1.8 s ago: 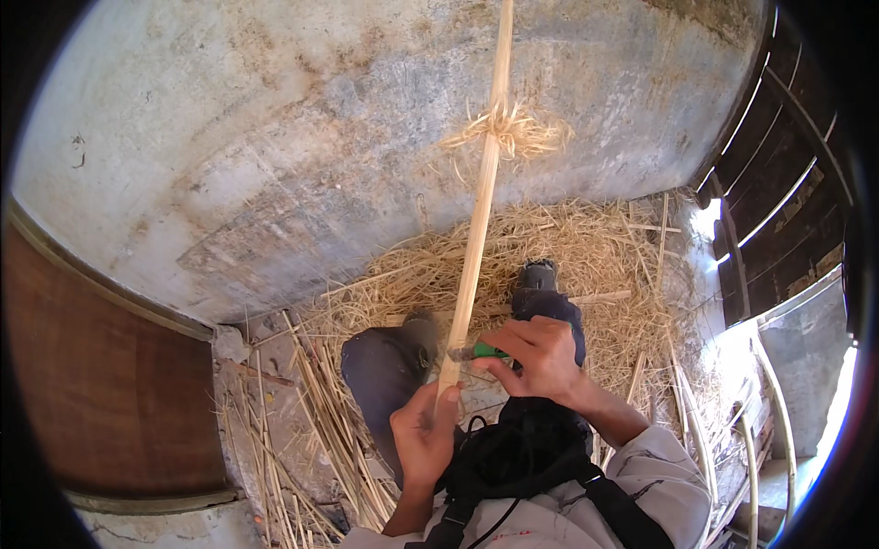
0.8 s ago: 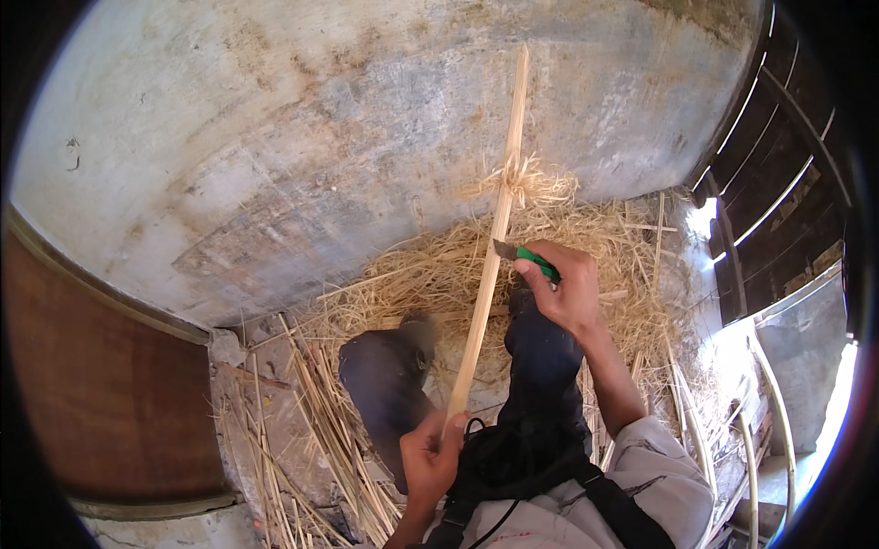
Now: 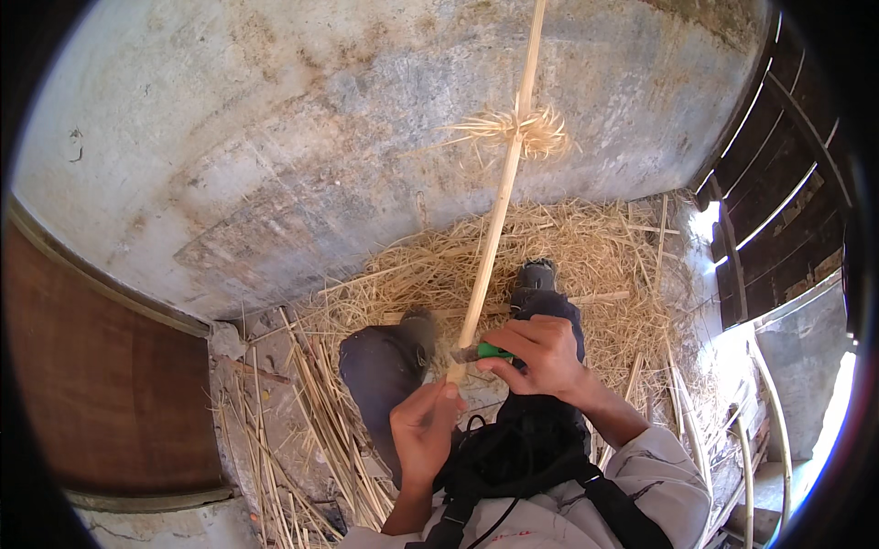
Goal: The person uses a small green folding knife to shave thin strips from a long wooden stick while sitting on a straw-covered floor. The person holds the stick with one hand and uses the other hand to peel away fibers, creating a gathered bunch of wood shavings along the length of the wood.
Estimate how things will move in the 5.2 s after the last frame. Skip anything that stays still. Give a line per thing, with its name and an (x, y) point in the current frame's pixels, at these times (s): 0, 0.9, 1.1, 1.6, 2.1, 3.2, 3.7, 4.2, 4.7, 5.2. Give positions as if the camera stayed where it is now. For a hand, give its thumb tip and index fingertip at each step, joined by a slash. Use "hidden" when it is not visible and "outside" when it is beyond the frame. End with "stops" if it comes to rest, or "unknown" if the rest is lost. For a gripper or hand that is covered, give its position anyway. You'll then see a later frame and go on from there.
long pale wooden stick: (504, 196) (516, 251) (496, 237) (497, 206) (497, 224) (503, 204) (492, 221) (501, 250) (500, 217) (489, 230)
small green folding knife: (485, 351) (552, 217) (533, 260) (479, 357) (502, 295) (482, 356) (503, 305) (533, 254) (479, 359) (487, 328)
left hand: (452, 390)/(459, 378) (453, 419)/(464, 415) (451, 410)/(461, 406) (452, 393)/(449, 371) (455, 395)/(449, 376) (452, 392)/(442, 374) (451, 405)/(445, 388) (451, 415)/(444, 408) (453, 397)/(441, 387) (451, 404)/(440, 395)
right hand: (481, 366)/(489, 342) (540, 225)/(545, 221) (517, 269)/(523, 260) (475, 372)/(483, 350) (495, 305)/(505, 289) (476, 372)/(485, 349) (491, 319)/(503, 298) (519, 262)/(526, 252) (475, 375)/(486, 352) (478, 344)/(489, 323)

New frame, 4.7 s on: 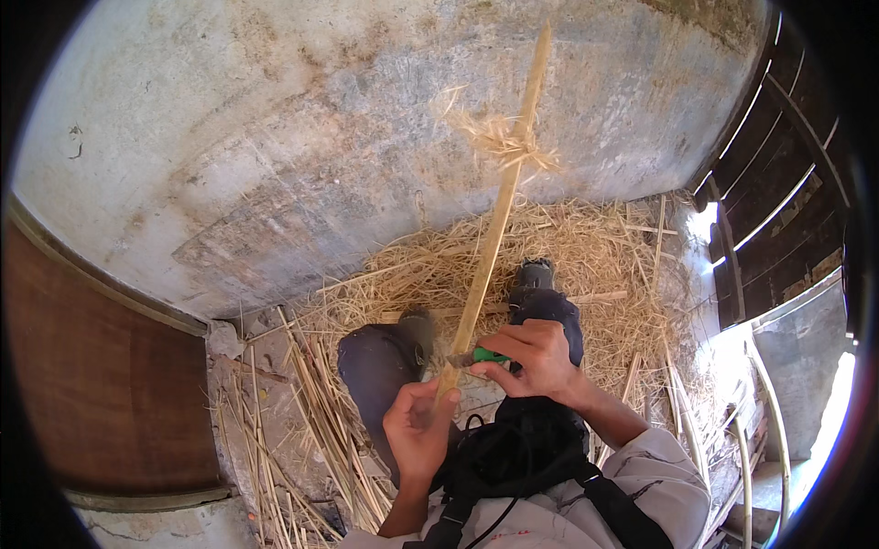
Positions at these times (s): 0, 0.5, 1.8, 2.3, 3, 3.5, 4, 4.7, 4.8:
long pale wooden stick: (500, 214) (489, 227) (510, 242) (506, 213) (492, 219) (490, 232) (496, 254) (489, 241) (494, 238)
small green folding knife: (479, 355) (487, 324) (510, 299) (493, 341) (504, 298) (516, 264) (541, 245) (502, 314) (506, 312)
left hand: (453, 394)/(441, 384) (451, 400)/(440, 392) (462, 360)/(452, 346) (465, 365)/(461, 350) (458, 373)/(456, 357) (454, 385)/(455, 369) (454, 397)/(465, 389) (440, 374)/(469, 383) (444, 375)/(474, 385)
right hand: (475, 371)/(486, 348) (478, 341)/(489, 319) (485, 315)/(483, 296) (486, 355)/(497, 332) (495, 311)/(507, 292) (510, 268)/(518, 255) (526, 248)/(531, 240) (492, 326)/(501, 303) (486, 325)/(494, 303)

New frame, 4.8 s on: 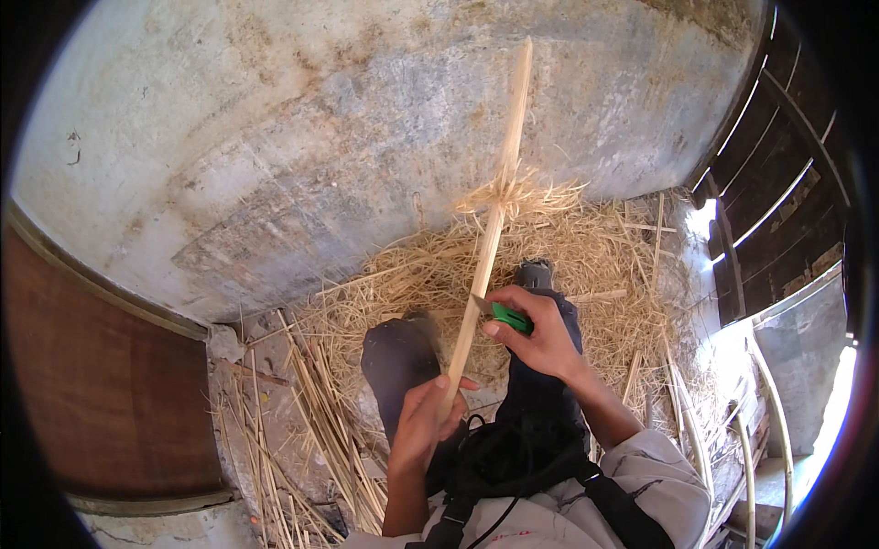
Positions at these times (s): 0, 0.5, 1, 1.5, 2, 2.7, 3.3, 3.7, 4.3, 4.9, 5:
long pale wooden stick: (490, 239) (493, 246) (492, 221) (484, 209) (478, 198) (481, 200) (474, 200) (487, 217) (474, 205) stops
small green folding knife: (503, 313) (520, 293) (523, 247) (506, 294) (512, 315) (482, 346) (482, 335) (515, 262) (482, 345) (483, 336) (482, 336)
left hand: (442, 376)/(473, 386) (475, 389)/(478, 374) (458, 385)/(472, 382) (453, 381)/(468, 384) (452, 376)/(450, 370) (446, 370)/(461, 388) (444, 379)/(453, 400) (446, 397)/(453, 415) (447, 383)/(448, 393) (454, 388)/(459, 395) (453, 387)/(459, 396)
right hand: (483, 326)/(491, 304) (486, 297)/(490, 294) (493, 257)/(493, 243) (471, 319)/(471, 289) (473, 334)/(468, 306) (475, 364)/(480, 337) (479, 345)/(488, 320) (501, 274)/(509, 257) (475, 363)/(479, 337) (475, 353)/(485, 326) (473, 351)/(483, 323)

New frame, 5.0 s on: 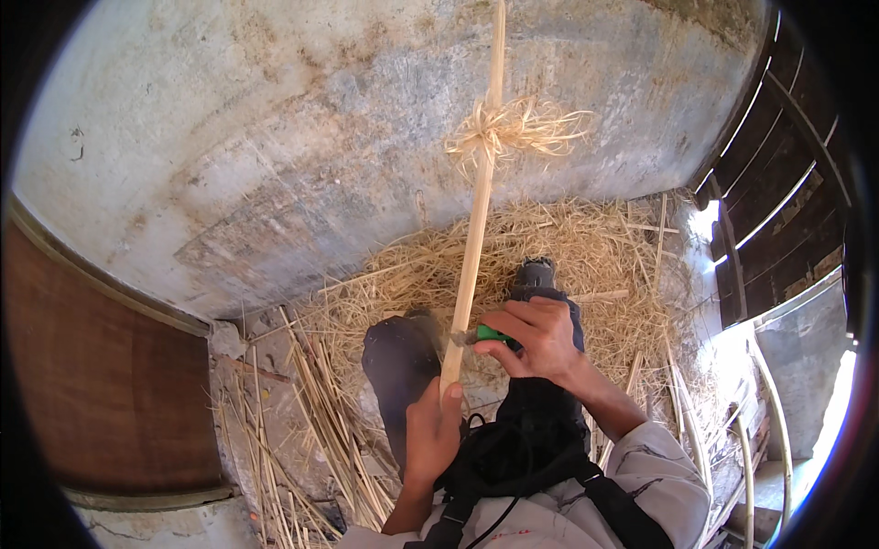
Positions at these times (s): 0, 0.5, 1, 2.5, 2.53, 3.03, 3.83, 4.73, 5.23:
long pale wooden stick: (479, 209) (465, 211) (461, 211) (483, 220) (491, 222) (493, 223) (456, 213) (468, 210) (470, 210)
small green folding knife: (483, 334) (475, 328) (471, 325) (521, 286) (518, 289) (501, 310) (478, 334) stops
left hand: (454, 385)/(460, 394) (446, 387)/(453, 397) (443, 387)/(450, 399) (451, 393)/(453, 408) (454, 393)/(453, 406) (461, 361)/(459, 349) (434, 360)/(447, 365) (446, 372)/(452, 374) (446, 372)/(453, 377)
right hand: (475, 349)/(485, 321) (465, 344)/(476, 318) (462, 341)/(472, 314) (490, 292)/(481, 281) (486, 295)/(477, 285) (467, 321)/(461, 302) (473, 352)/(470, 324) (472, 352)/(474, 322) (478, 339)/(481, 312)

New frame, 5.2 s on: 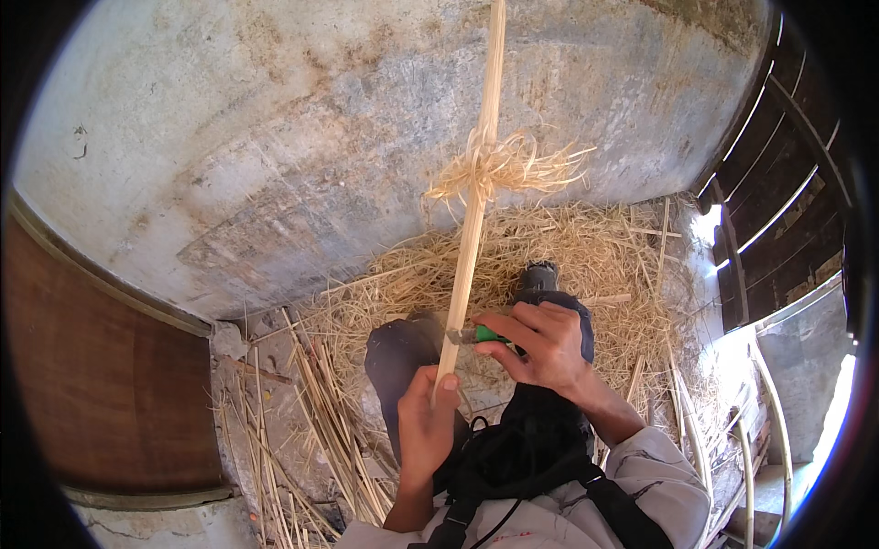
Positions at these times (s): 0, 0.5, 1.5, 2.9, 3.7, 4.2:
long pale wooden stick: (474, 214) (481, 234) (491, 230) (487, 245) stops
small green folding knife: (481, 334) (508, 313) (509, 311) (499, 326) (502, 320) (502, 308)
left hand: (449, 377)/(456, 381) (453, 391)/(457, 392) (458, 393)/(468, 398) (447, 392)/(458, 410) (451, 395)/(459, 419) (449, 398)/(454, 422)
right hand: (482, 344)/(485, 317) (498, 327)/(503, 300) (497, 325)/(503, 298) (490, 340)/(495, 315) (493, 334)/(501, 311) (491, 322)/(501, 298)

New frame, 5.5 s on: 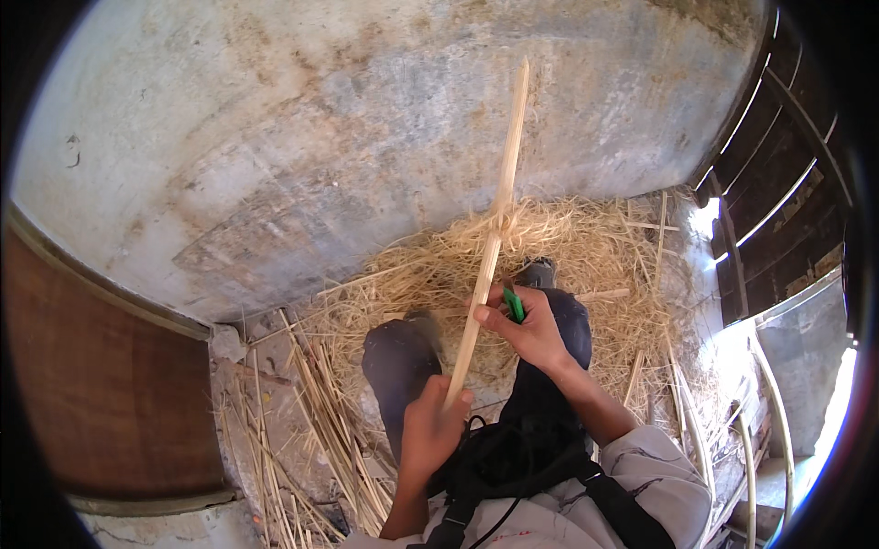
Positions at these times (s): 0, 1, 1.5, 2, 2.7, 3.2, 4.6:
long pale wooden stick: (492, 250) (479, 233) (477, 236) (473, 238) (484, 256) (468, 255) (264, 145)
small green folding knife: (512, 302) (492, 331) (491, 328) (488, 324) (521, 286) (531, 293) (552, 300)
left hand: (466, 391)/(459, 394) (458, 369)/(468, 358) (458, 373)/(469, 365) (455, 376)/(466, 369) (461, 391)/(471, 388) (439, 385)/(446, 379) (288, 226)/(289, 238)
right hand: (475, 314)/(474, 308) (483, 349)/(493, 319) (483, 343)/(493, 317) (480, 338)/(493, 316) (509, 292)/(519, 283) (503, 292)/(497, 283) (536, 305)/(537, 291)

